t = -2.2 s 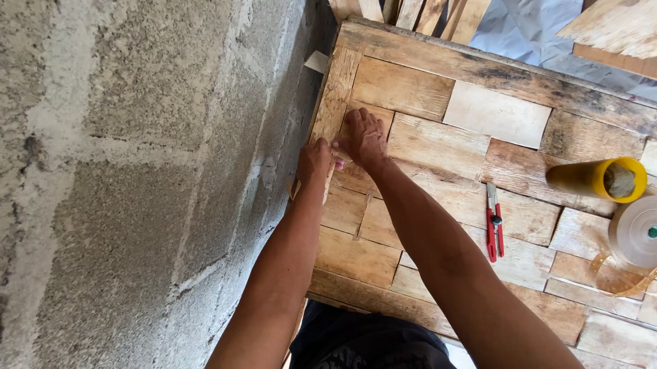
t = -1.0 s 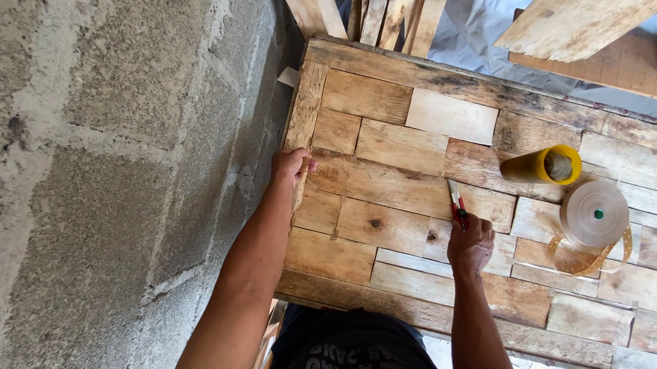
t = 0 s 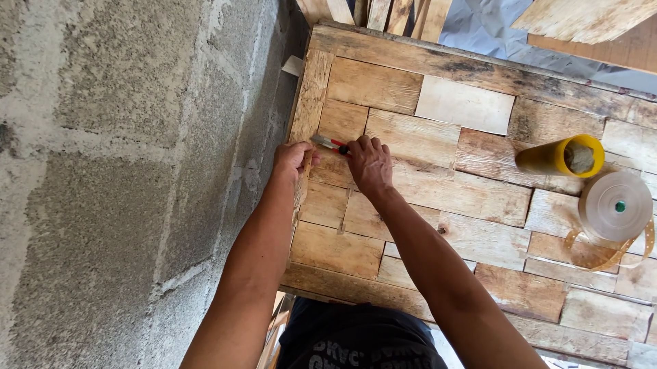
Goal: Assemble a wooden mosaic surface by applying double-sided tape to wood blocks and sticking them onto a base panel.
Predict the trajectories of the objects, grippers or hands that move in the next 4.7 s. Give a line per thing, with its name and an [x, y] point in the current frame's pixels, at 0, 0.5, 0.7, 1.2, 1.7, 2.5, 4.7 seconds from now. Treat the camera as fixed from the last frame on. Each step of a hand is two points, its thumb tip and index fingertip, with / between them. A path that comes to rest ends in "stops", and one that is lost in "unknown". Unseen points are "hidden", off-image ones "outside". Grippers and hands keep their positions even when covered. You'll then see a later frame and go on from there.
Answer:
red utility knife: [342, 149] [341, 150] [339, 151] [339, 155] [336, 155] [375, 168] [487, 231]
strip of amber double-sided tape: [305, 174] [305, 172] [305, 173] [305, 171] [305, 172] [300, 180] [285, 280]
left hand: [310, 145]/[314, 147] [310, 143]/[314, 146] [310, 143]/[314, 147] [310, 142]/[314, 145] [310, 142]/[313, 147] [298, 142]/[303, 149] [251, 305]/[263, 304]
right hand: [347, 157]/[349, 148] [345, 158]/[348, 150] [345, 161]/[347, 149] [342, 166]/[346, 156] [344, 167]/[346, 158] [377, 178]/[373, 173] [341, 46]/[325, 52]

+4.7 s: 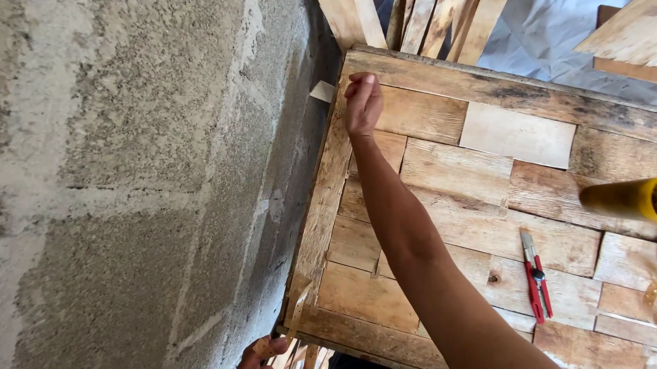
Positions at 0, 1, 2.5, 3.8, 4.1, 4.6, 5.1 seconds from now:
strip of amber double-sided tape: [298, 313] [293, 305] [361, 320] [389, 320] [363, 286] [335, 221] [331, 213]
left hand: [262, 341]/[274, 338] [252, 357]/[256, 327] [359, 327]/[360, 323] [387, 319]/[386, 301] [361, 278]/[353, 261] [333, 219]/[335, 223] [332, 213]/[334, 225]
right hand: [370, 75]/[351, 79] [395, 139]/[380, 140] [372, 320]/[356, 300] [404, 335]/[407, 314] [370, 285]/[373, 268] [338, 213]/[337, 195] [336, 207]/[333, 189]

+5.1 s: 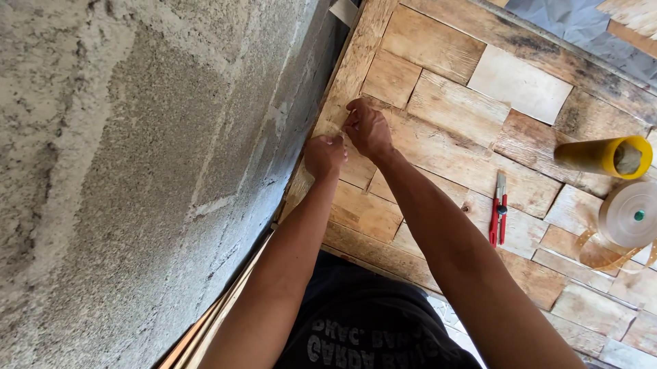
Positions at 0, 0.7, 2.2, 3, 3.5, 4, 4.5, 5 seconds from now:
red utility knife: [500, 209] [500, 209] [500, 209] [500, 209] [505, 219] [497, 219] [378, 159] [369, 156]
strip of amber double-sided tape: [342, 133] [344, 130] [345, 136] [338, 151] [324, 167] stops
left hand: [342, 134]/[341, 147] [341, 134]/[337, 144] [327, 130]/[343, 144] [332, 134]/[340, 144] [338, 136]/[341, 143] stops
right hand: [349, 127]/[350, 108] [354, 119]/[356, 104] [352, 123]/[361, 102] [384, 119]/[387, 112] [496, 230]/[520, 225] [487, 224]/[496, 221] [378, 171]/[382, 160] [366, 162]/[370, 158]

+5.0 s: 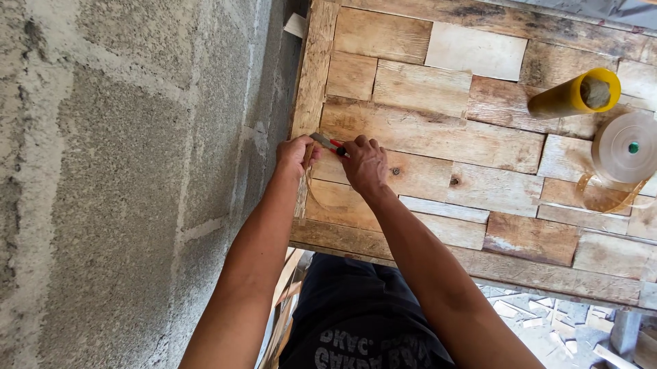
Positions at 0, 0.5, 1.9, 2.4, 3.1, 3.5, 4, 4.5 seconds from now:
red utility knife: [339, 150] [338, 151] [483, 189] [506, 195] [507, 208] stops
strip of amber double-sided tape: [307, 176] [308, 177] hidden hidden [241, 252] [242, 272] [280, 238] [401, 224]
left hand: [311, 138]/[315, 144] [311, 138]/[316, 143] [323, 142]/[275, 130] [307, 159]/[270, 147] [223, 284]/[215, 276] [223, 295]/[220, 290] [293, 262]/[296, 252] [404, 231]/[408, 227]
right hand: [339, 156]/[342, 151] [337, 156]/[344, 152] [473, 198]/[484, 191] [494, 202]/[519, 195] [301, 103]/[295, 97] [331, 80]/[311, 90] [330, 221]/[325, 220] [409, 226]/[404, 216]

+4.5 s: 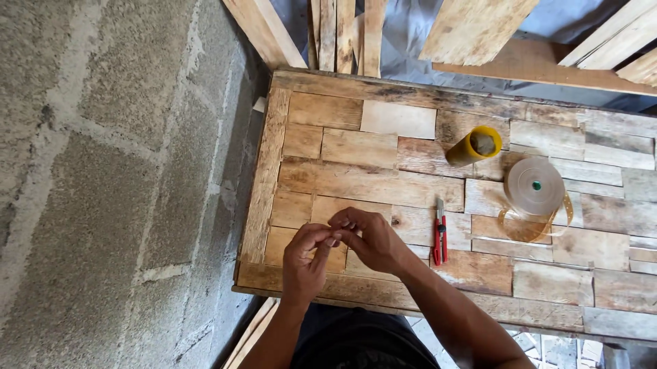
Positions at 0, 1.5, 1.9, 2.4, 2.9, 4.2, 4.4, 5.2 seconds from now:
strip of amber double-sided tape: [331, 232] [323, 153] [322, 150] [323, 149] [324, 148] [325, 156] stops
left hand: [332, 236]/[335, 233] [324, 124]/[324, 130] [321, 123]/[322, 130] [322, 121]/[323, 132] [320, 122]/[320, 135] [320, 117]/[321, 131] [320, 118]/[322, 132] [318, 128]/[322, 134]
right hand: [336, 232]/[334, 226] [324, 110]/[324, 113] [322, 110]/[322, 111] [322, 112]/[322, 112] [321, 113]/[324, 116] [320, 117]/[328, 101] [324, 109]/[328, 101] [329, 107]/[334, 95]

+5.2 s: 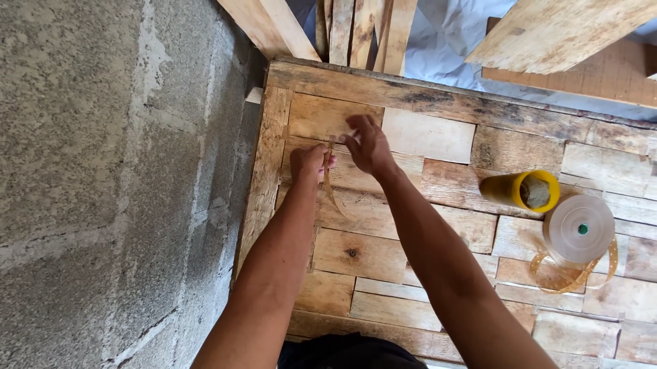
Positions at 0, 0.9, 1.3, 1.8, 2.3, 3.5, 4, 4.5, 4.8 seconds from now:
red utility knife: hidden [458, 274] [418, 222] [362, 156] [355, 153] [395, 208] [393, 222] stops
strip of amber double-sided tape: [328, 182] [327, 188] [328, 186] [326, 183] [324, 181] [293, 216] [194, 317] [240, 343] [222, 347]
left hand: [325, 148]/[329, 154] [325, 149]/[327, 153] [327, 149]/[328, 152] [327, 148]/[328, 151] [326, 145]/[328, 149] [244, 210]/[252, 209] [178, 330]/[188, 316] [186, 363]/[196, 343] [175, 357]/[181, 342]
right hand: [341, 136]/[347, 121] [447, 287]/[465, 286] [420, 236]/[428, 228] [370, 167]/[374, 155] [366, 166]/[370, 153] [405, 220]/[408, 208] [375, 231]/[405, 202] [291, 175]/[315, 141] [301, 170]/[317, 139]

